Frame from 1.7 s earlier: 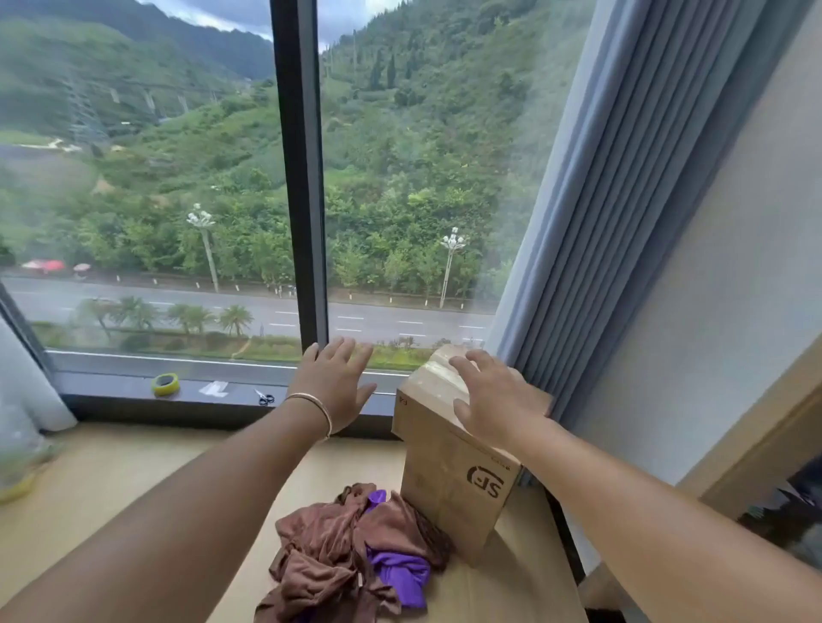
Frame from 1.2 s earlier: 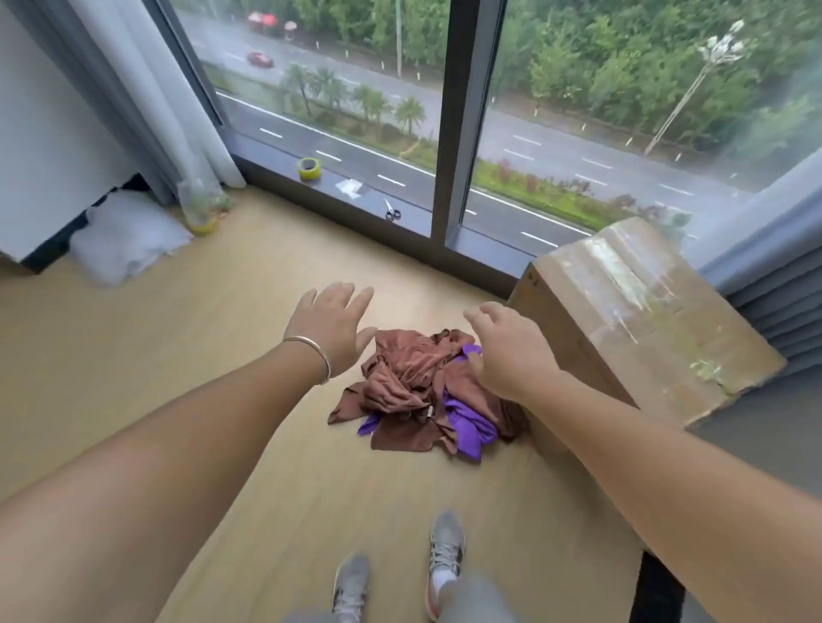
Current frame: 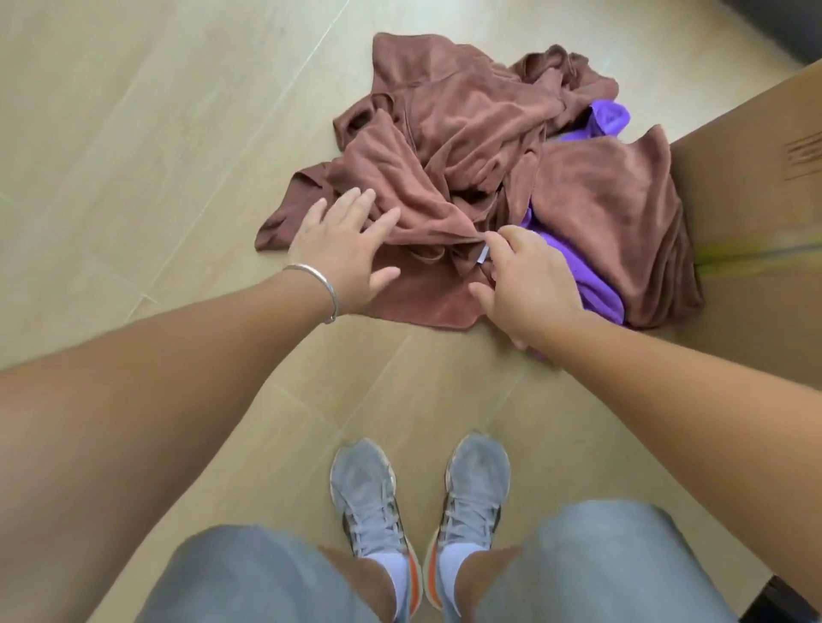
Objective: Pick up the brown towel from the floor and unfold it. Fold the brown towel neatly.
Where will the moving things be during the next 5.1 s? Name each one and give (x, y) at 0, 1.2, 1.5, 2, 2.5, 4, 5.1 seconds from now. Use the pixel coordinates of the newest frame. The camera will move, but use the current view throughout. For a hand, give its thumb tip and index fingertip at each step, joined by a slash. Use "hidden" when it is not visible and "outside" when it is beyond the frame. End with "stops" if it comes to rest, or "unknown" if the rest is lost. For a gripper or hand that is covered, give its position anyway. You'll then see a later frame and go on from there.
brown towel: (396, 206) outside outside (140, 368) (140, 368) (160, 364) hidden

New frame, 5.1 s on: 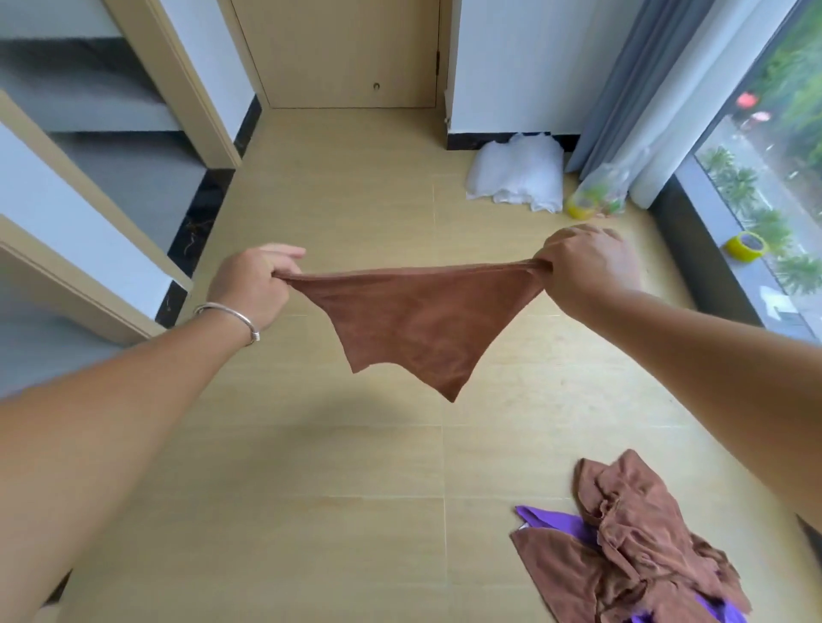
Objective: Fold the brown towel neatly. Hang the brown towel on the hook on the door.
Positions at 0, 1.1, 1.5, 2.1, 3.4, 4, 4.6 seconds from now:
brown towel: (417, 315) (424, 533) (422, 492) (422, 487) (419, 472) (448, 490) outside
left hand: (270, 279)/(302, 281) (349, 587)/(348, 585) (363, 443)/(361, 445) (401, 523)/(399, 494) (370, 511)/(364, 494) (330, 456)/(333, 418) unknown
right hand: (539, 258)/(539, 269) (496, 586)/(497, 583) (471, 435)/(475, 429) (445, 516)/(440, 485) (468, 499)/(468, 483) (565, 450)/(560, 439) unknown

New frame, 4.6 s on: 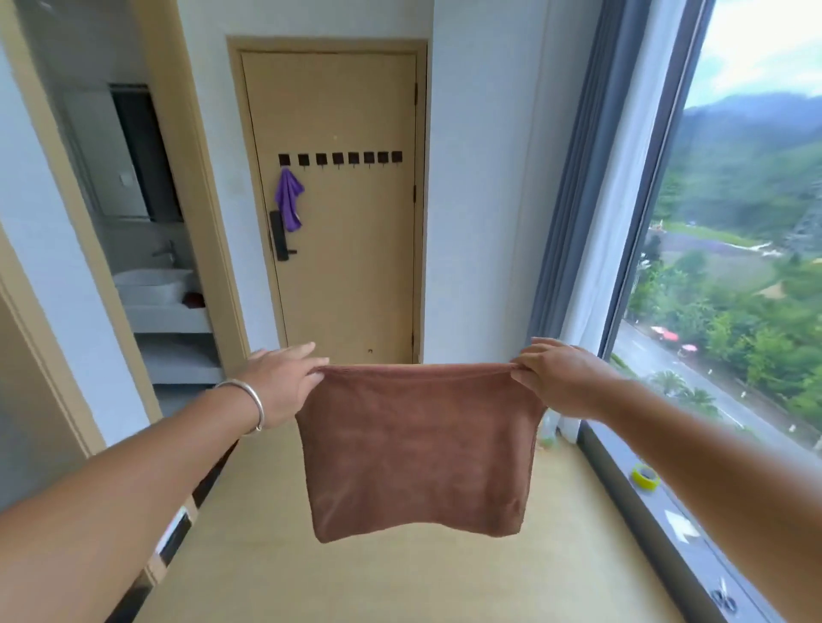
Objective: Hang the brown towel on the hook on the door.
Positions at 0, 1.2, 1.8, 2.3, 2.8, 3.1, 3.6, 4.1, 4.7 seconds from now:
brown towel: (419, 447) (376, 261) (286, 206) (349, 192) (360, 187) (341, 189) (316, 183) (318, 180) (302, 178)
left hand: (318, 368)/(328, 355) (275, 227)/(283, 235) (254, 209)/(263, 209) (297, 196)/(303, 196) (312, 198)/(315, 202) (302, 194)/(304, 199) (285, 191)/(286, 196) (282, 183)/(284, 182) (281, 180)/(283, 180)
right hand: (511, 367)/(505, 366) (460, 227)/(454, 232) (379, 205)/(383, 213) (390, 193)/(393, 200) (389, 192)/(390, 199) (373, 190)/(375, 194) (347, 186)/(349, 189) (335, 178)/(335, 182) (328, 180)/(330, 185)

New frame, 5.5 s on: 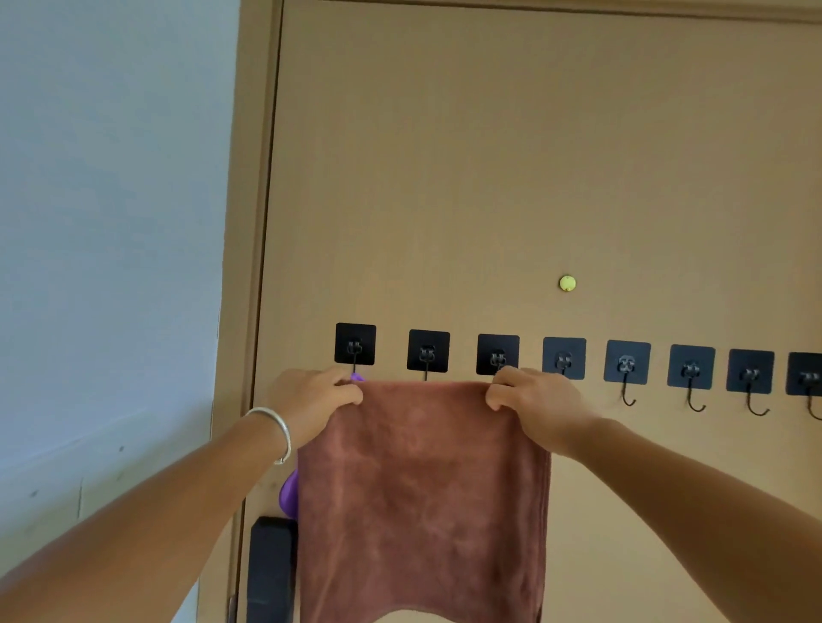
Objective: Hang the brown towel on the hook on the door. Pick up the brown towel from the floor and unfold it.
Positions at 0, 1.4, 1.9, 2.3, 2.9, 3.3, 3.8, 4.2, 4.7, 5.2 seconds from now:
brown towel: (423, 498) (447, 471) (548, 456) (548, 456) hidden hidden hidden hidden hidden hidden
left hand: (362, 417)/(355, 408) (382, 442)/(391, 423) (405, 394)/(408, 391) (589, 396)/(586, 357) outside outside unknown
right hand: (521, 398)/(489, 400) (448, 446)/(444, 424) (490, 426)/(476, 412) (673, 420)/(673, 377) outside unknown

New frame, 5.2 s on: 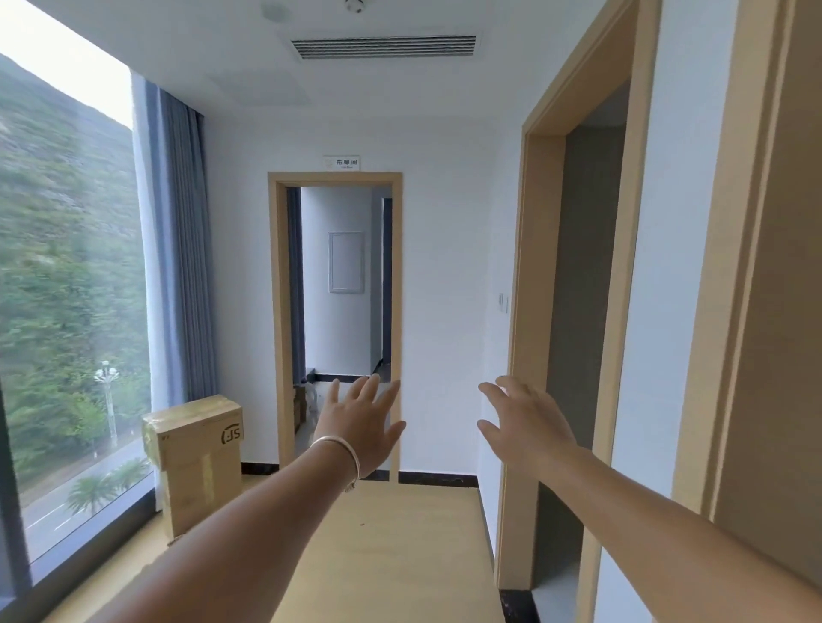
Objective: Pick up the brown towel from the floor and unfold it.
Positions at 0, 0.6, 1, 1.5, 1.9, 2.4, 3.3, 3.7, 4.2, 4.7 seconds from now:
left hand: (403, 418)/(396, 374) (382, 353)/(378, 330) (394, 346)/(391, 322) (424, 330)/(422, 311) (429, 316)/(427, 301) (413, 311)/(412, 299) (328, 313)/(321, 303) (268, 313)/(258, 304) (211, 349)/(195, 342) (192, 435)/(172, 439)
right hand: (479, 416)/(481, 383) (433, 361)/(436, 342) (434, 349)/(437, 333) (453, 331)/(456, 318) (452, 319)/(454, 308) (436, 312)/(438, 303) (345, 310)/(341, 301) (292, 311)/(285, 302) (231, 342)/(220, 334) (201, 422)/(186, 424)

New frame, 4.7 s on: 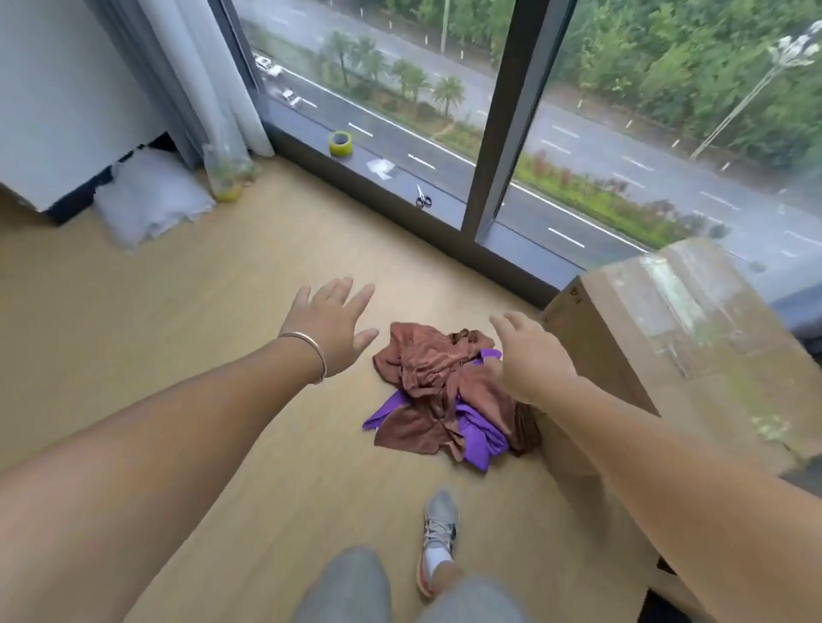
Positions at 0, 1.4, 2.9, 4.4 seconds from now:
brown towel: (430, 364) (430, 362) (289, 465) (289, 465)
left hand: (375, 325)/(369, 279) (410, 387)/(409, 385) (314, 494)/(308, 485) (217, 602)/(217, 569)
right hand: (485, 354)/(492, 314) (432, 388)/(433, 385) (331, 420)/(324, 414) (279, 558)/(275, 530)

